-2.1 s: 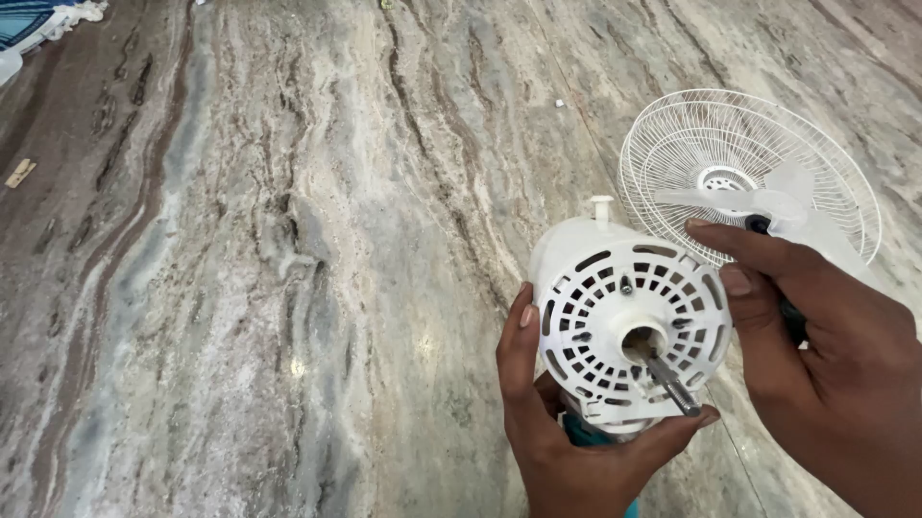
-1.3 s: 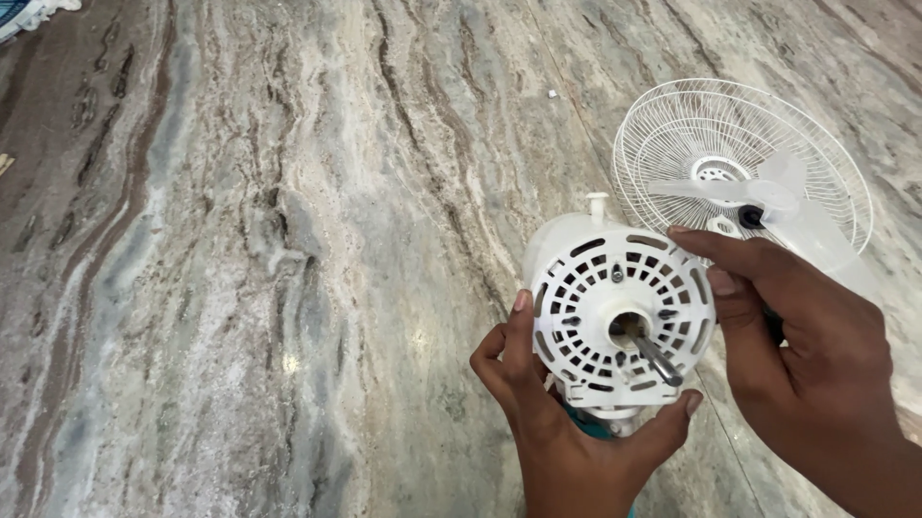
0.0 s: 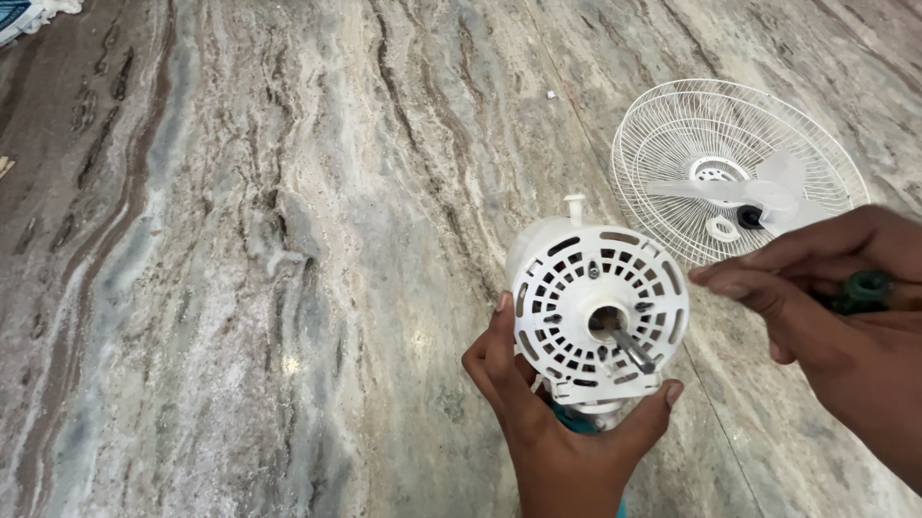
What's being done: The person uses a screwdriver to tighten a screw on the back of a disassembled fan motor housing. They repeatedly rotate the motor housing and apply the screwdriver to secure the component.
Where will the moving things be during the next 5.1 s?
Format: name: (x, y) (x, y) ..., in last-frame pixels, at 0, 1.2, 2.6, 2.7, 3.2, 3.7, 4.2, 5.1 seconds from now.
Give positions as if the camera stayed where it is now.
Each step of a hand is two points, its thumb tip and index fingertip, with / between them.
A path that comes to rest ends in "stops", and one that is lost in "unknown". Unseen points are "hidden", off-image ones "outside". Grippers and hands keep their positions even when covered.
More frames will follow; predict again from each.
green screwdriver: (862, 294) (820, 335) (752, 368) (743, 370) (765, 362) (791, 342) (789, 345) (767, 319)
small metal screw: hidden (679, 292) hidden hidden hidden (670, 303) (668, 308) (660, 305)
left hand: (666, 387)/(501, 296) (672, 387)/(506, 295) (691, 393)/(513, 297) (690, 393)/(516, 296) (688, 391)/(513, 293) (687, 397)/(515, 299) (702, 395)/(519, 294) (693, 394)/(512, 295)
right hand: (745, 277)/(767, 274) (709, 308)/(693, 290) (704, 344)/(691, 306) (701, 346)/(683, 304) (685, 339)/(670, 301) (695, 317)/(695, 294) (687, 323)/(684, 297) (682, 313)/(684, 259)

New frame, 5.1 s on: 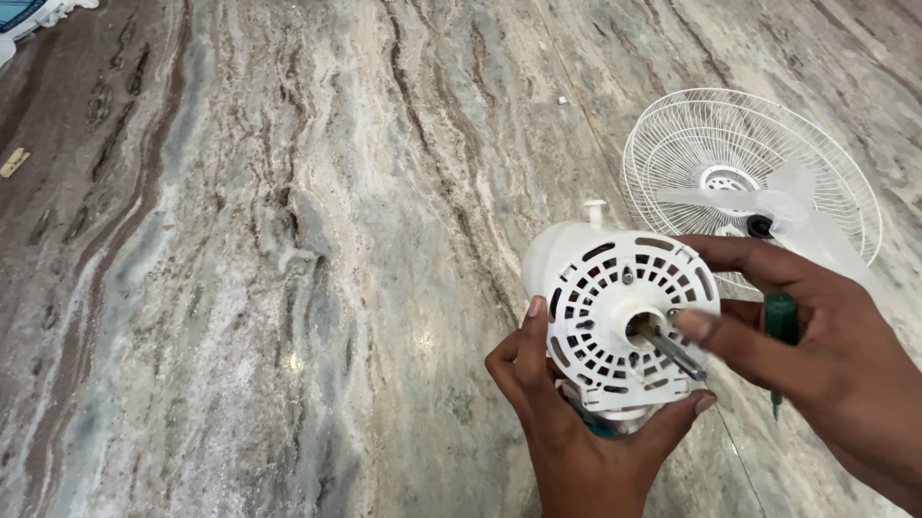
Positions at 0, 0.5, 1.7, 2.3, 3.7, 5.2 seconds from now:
table fan body with white motor housing and teal base: (624, 317) (581, 302) (599, 303) (598, 301) (610, 306) (616, 307)
green screwdriver: (781, 331) (798, 278) (754, 281) (729, 291) (708, 296) (708, 282)
small metal screw: (673, 314) (673, 314) (642, 292) (640, 291) (651, 298) (660, 302)
left hand: (707, 402)/(528, 299) (661, 368)/(495, 288) (682, 377)/(514, 290) (683, 375)/(514, 287) (690, 381)/(525, 285) (695, 382)/(532, 287)
right hand: (696, 322)/(698, 268) (805, 261)/(775, 211) (798, 292)/(812, 238) (771, 324)/(768, 285) (717, 316)/(732, 275) (742, 285)/(728, 247)

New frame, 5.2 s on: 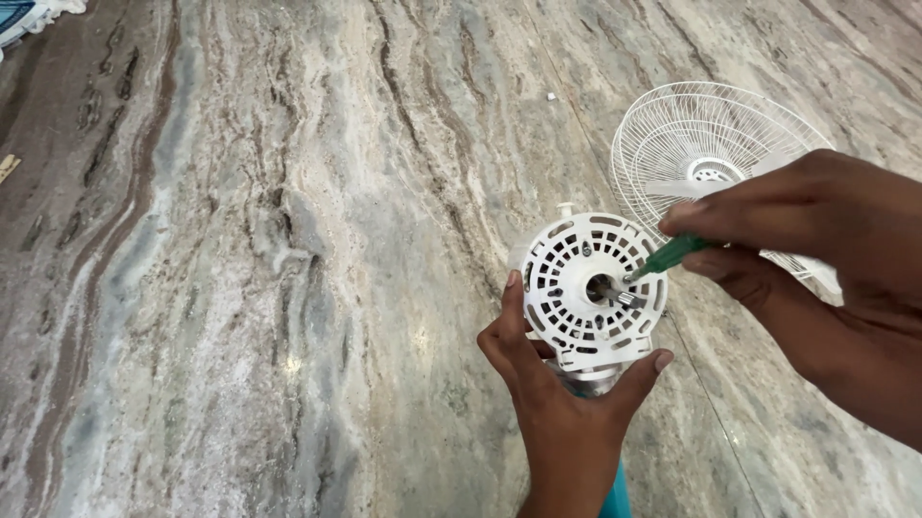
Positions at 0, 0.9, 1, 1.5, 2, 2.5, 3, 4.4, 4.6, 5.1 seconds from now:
table fan body with white motor housing and teal base: (591, 288) (588, 285) (592, 287) (588, 287) (548, 273) (500, 238) (585, 256) (502, 224) stops
green screwdriver: (668, 256) (674, 261) (676, 265) (688, 262) (772, 210) (738, 263) (825, 285) (693, 291) (732, 292) (679, 266)
small metal screw: (628, 279) (624, 277) (629, 278) (624, 275) (589, 261) hidden hidden hidden hidden hidden
left hand: (666, 356)/(510, 273) (662, 351)/(511, 269) (662, 363)/(513, 278) (661, 354)/(507, 271) (587, 352)/(460, 265) (546, 304)/(437, 290) (580, 313)/(527, 309) (514, 55)/(498, 46) (515, 65)/(493, 49) (516, 79)/(497, 54)
right hand: (699, 258)/(685, 222) (707, 270)/(683, 232) (706, 285)/(689, 242) (705, 276)/(720, 242) (817, 192)/(813, 195) (790, 233)/(804, 217) (887, 254)/(920, 259) (651, 300)/(626, 278) (731, 293)/(703, 255) (654, 284)/(640, 251)

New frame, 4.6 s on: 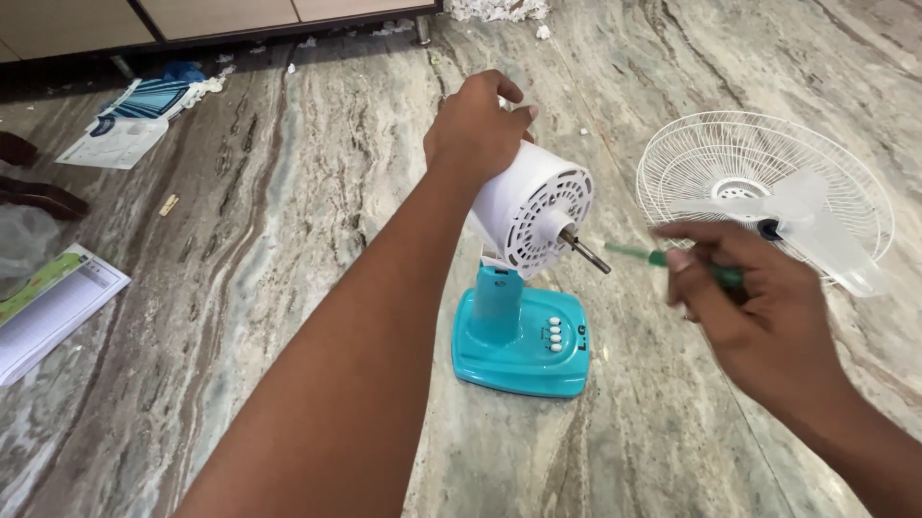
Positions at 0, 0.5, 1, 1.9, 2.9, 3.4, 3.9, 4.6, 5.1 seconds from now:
green screwdriver: (677, 260) (640, 244) (641, 249) (629, 243) (607, 227) (598, 226) (579, 232) (622, 242) (645, 272)
left hand: (528, 111)/(513, 101) (530, 121)/(517, 104) (532, 128)/(518, 108) (530, 133)/(516, 109) (531, 127)/(516, 103) (532, 123)/(515, 100) (542, 130)/(524, 100) (556, 130)/(545, 110) (556, 127)/(545, 111)
right hand: (673, 260)/(658, 235) (621, 257)/(613, 235) (620, 257)/(615, 235) (628, 259)/(623, 233) (627, 231)/(601, 251) (601, 249)/(622, 247) (594, 235)/(592, 277) (637, 256)/(625, 250) (619, 273)/(614, 254)

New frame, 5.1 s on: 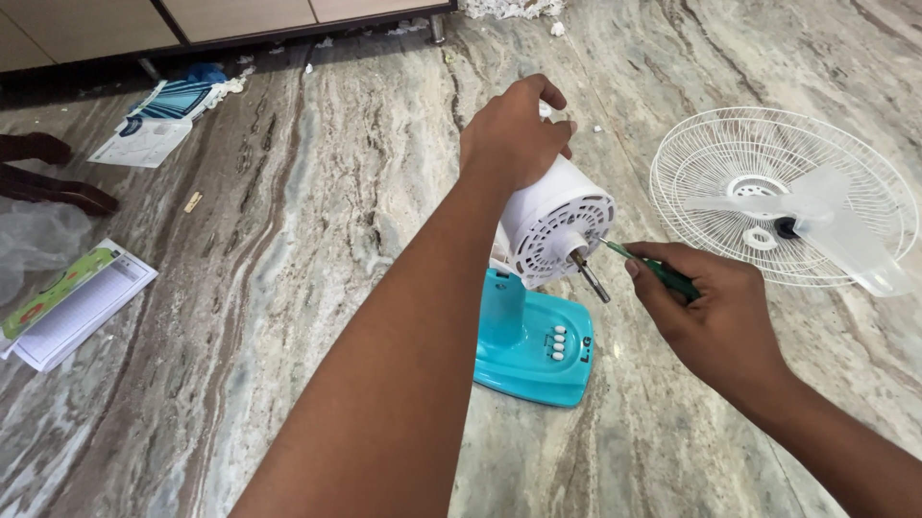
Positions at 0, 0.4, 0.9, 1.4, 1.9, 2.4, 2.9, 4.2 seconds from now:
green screwdriver: (660, 272) (613, 255) (614, 258) (629, 295) (731, 401) (750, 409) hidden hidden
left hand: (568, 124)/(556, 108) (570, 135)/(556, 107) (579, 136)/(560, 112) (573, 122)/(556, 107) (571, 122)/(558, 110) (571, 122)/(559, 113) (572, 112)/(558, 113) (564, 107)/(528, 96)
right hand: (633, 273)/(627, 254) (620, 288)/(625, 259) (637, 265)/(604, 272) (633, 281)/(619, 308) (716, 405)/(719, 404) (731, 410)/(738, 415) (737, 372)/(744, 358) (708, 341)/(708, 327)

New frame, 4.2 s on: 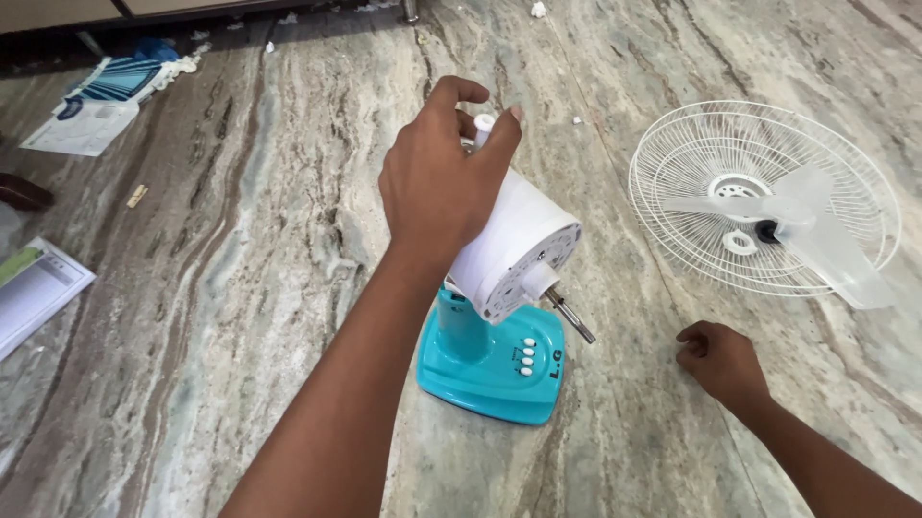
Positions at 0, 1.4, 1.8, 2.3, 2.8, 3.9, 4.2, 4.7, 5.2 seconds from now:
table fan body with white motor housing and teal base: (507, 262) (489, 245) (502, 250) (617, 280) (605, 270) (599, 269) (602, 269) (584, 259) (576, 263)
small metal screw: hidden hidden hidden hidden (652, 316) hidden hidden (645, 297) (610, 299)
left hand: (516, 118)/(477, 102) (545, 355)/(410, 260) (512, 312)/(461, 298) (586, 407)/(531, 294) (597, 415)/(545, 305) (592, 416)/(539, 307) (592, 415)/(541, 306) (589, 407)/(528, 302) (587, 407)/(522, 305)
right hand: (683, 356)/(683, 340) (570, 332)/(557, 279) (571, 346)/(566, 302) (668, 353)/(661, 311) (663, 340)/(659, 301) (660, 344)/(626, 312) (662, 341)/(630, 309) (667, 320)/(666, 307) (628, 317)/(621, 296)

